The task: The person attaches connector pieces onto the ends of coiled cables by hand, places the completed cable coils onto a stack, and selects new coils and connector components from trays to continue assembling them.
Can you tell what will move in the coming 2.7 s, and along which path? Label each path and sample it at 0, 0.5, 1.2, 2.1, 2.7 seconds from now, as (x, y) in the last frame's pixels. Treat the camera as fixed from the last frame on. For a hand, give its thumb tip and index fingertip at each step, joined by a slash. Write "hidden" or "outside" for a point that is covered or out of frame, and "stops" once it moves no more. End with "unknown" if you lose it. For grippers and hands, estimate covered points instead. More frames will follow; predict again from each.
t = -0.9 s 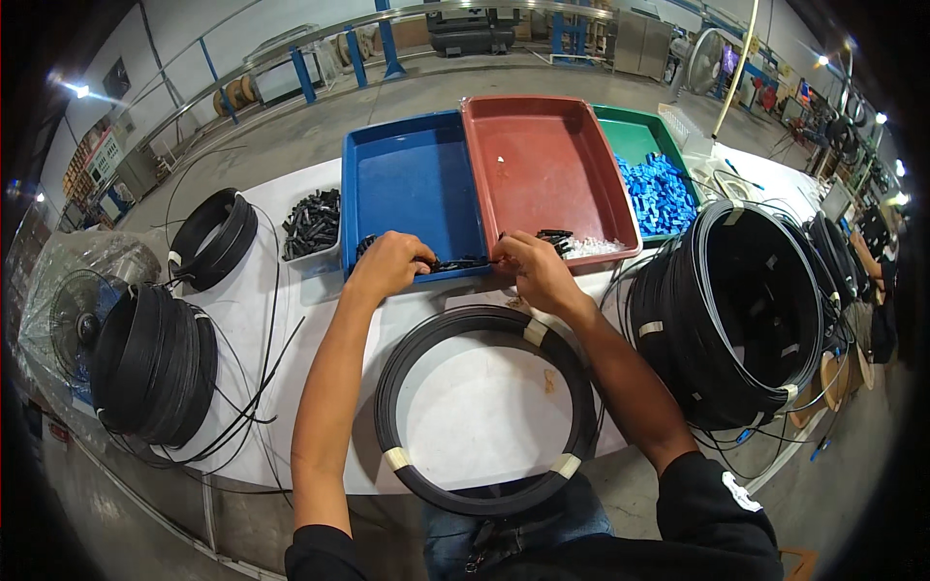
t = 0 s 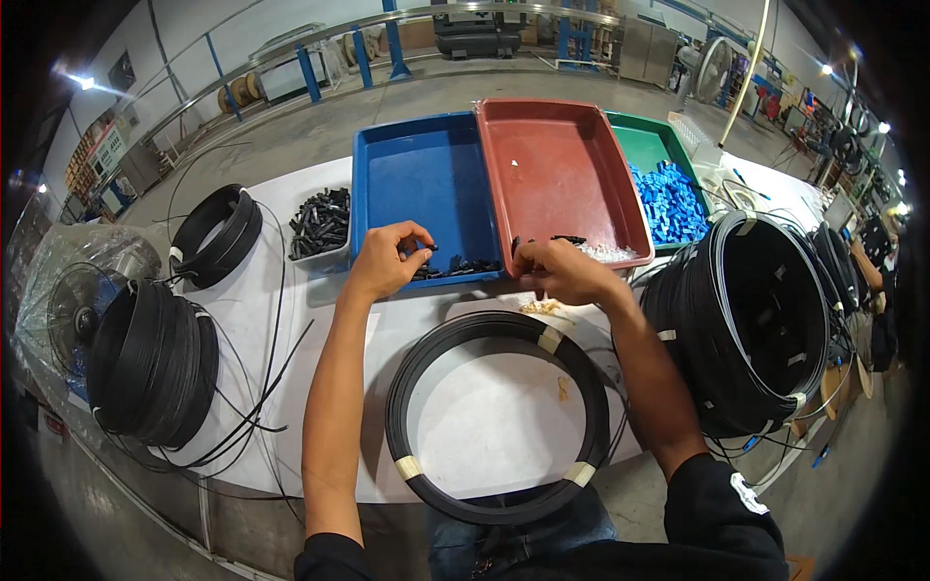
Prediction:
small black connector piece: (432, 247) (407, 238) hidden hidden hidden
pile of black connector pieces: (443, 269) (443, 269) (398, 269) (413, 264) (420, 261)
left hand: (427, 255)/(428, 246) (409, 246)/(406, 226) (372, 256)/(377, 258) (368, 269)/(393, 259) (382, 254)/(408, 244)
right hand: (528, 281)/(524, 275) (509, 277)/(497, 271) (516, 266)/(494, 266) (510, 273)/(495, 268) (507, 279)/(492, 274)

